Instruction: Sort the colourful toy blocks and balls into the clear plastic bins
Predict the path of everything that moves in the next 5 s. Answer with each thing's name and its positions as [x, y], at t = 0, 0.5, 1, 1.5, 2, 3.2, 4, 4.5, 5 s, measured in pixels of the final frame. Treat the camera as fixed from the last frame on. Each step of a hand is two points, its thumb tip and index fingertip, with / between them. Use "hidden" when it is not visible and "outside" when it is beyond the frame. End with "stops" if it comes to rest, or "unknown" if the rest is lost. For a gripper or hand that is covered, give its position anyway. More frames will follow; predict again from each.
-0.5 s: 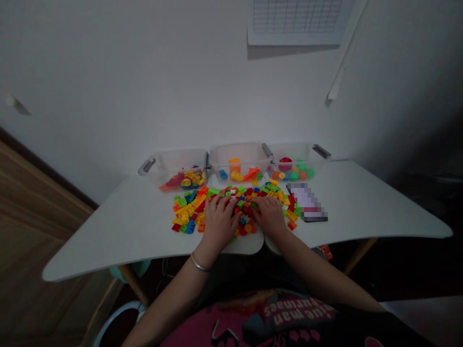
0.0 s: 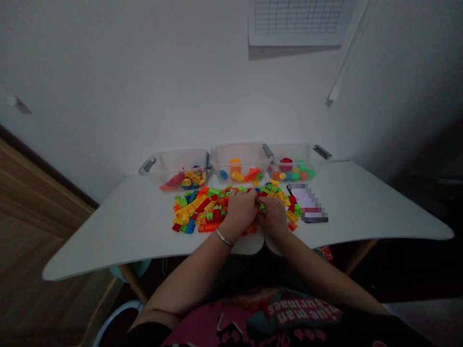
small toy piece: hidden [220, 168] [191, 163] hidden hidden hidden hidden hidden hidden
small lime green block: hidden hidden hidden hidden [225, 187] [202, 156] [199, 174] stops
left hand: [256, 201]/[255, 201] [225, 171]/[227, 167] [195, 162]/[195, 162] [199, 164]/[199, 168] [226, 185]/[230, 184] [203, 161]/[200, 147] [198, 167]/[199, 170] [201, 165]/[203, 159] [219, 197]/[223, 192]

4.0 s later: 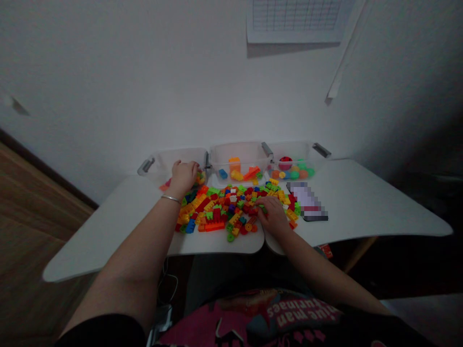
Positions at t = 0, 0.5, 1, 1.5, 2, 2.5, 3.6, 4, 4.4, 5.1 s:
small red block: hidden hidden [216, 193] [215, 193] [219, 163] [221, 156] [223, 181] stops
left hand: [197, 166]/[198, 169] [200, 165]/[202, 158] [219, 197]/[222, 191] [215, 198]/[220, 191] [224, 165]/[224, 156] [225, 157]/[227, 156] [214, 158]/[217, 153] [215, 209]/[217, 203] [212, 216]/[213, 210] [212, 208]/[213, 203]

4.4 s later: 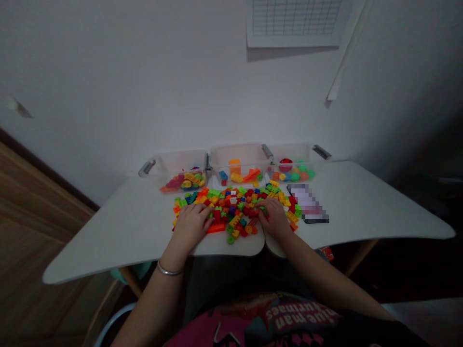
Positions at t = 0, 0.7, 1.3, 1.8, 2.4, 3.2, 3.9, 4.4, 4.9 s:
lime green brick: hidden [211, 208] [226, 211] [242, 207] [252, 174] [247, 172] [241, 179] stops
long lime green block: hidden hidden hidden hidden hidden hidden hidden [242, 208] [254, 185]
left hand: [212, 218]/[213, 212] [212, 210]/[213, 205] [229, 212]/[230, 210] [239, 214]/[243, 217] [227, 221]/[231, 206] [224, 220]/[225, 206] stops
right hand: [260, 210]/[255, 209] [260, 211]/[255, 209] [257, 209]/[254, 208] [243, 207]/[242, 205] [255, 174]/[256, 174] [245, 164]/[245, 166] [242, 206]/[236, 201] [244, 210]/[240, 208] [256, 186]/[252, 179]

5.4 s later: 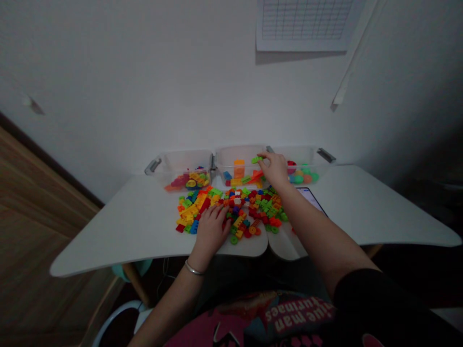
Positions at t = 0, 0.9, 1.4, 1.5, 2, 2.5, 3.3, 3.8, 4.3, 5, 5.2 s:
long lime green block: [258, 160] [249, 177] stops
small white block: [237, 201] [237, 201] [237, 201] [237, 202] [237, 202] [250, 171] [258, 169] [253, 176] stops
right hand: [260, 159]/[258, 155] [266, 173]/[259, 167] [241, 204]/[233, 201] [240, 202]/[234, 198] [239, 201]/[235, 200] [253, 175]/[246, 172] [259, 162]/[257, 164] [272, 163]/[264, 161] [267, 205]/[262, 200] [269, 202]/[266, 200] [275, 201]/[266, 199]

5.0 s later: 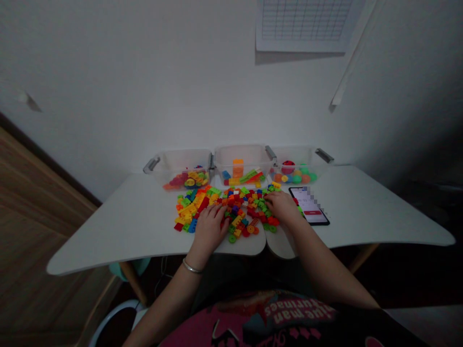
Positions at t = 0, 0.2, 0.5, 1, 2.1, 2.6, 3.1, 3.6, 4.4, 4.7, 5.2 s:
small yellow block: hidden hidden hidden [271, 196] [260, 166] hidden hidden hidden hidden hidden hidden
flat lime green block: hidden hidden hidden hidden hidden hidden hidden hidden [261, 190] [266, 171] [257, 174]
right hand: [267, 202]/[264, 200] [273, 201]/[264, 199] [270, 201]/[265, 199] [272, 199]/[272, 202] [263, 168]/[256, 162] [270, 166]/[264, 157] [265, 202]/[257, 197] [260, 200]/[258, 194] [263, 192]/[260, 187] [267, 175]/[265, 169] [258, 174]/[256, 171]

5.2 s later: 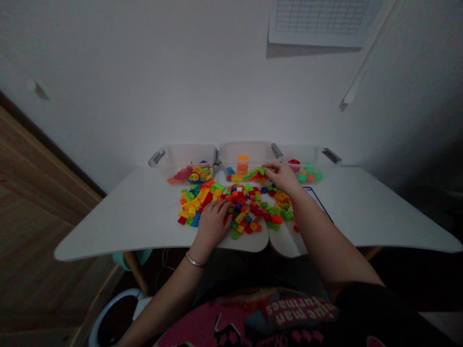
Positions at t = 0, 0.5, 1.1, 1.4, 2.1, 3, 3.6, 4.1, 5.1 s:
flat lime green block: [262, 171] [260, 186] [271, 157] [267, 159] [261, 167] hidden hidden hidden hidden
small green block: hidden hidden hidden hidden hidden hidden [266, 195] [270, 187] [261, 165]
right hand: [264, 171]/[261, 168] [259, 186]/[259, 190] [274, 161]/[270, 156] [268, 160]/[261, 156] [263, 161]/[260, 153] [262, 200]/[257, 197] [266, 198]/[261, 195] [269, 188]/[267, 181] [260, 158]/[260, 164]

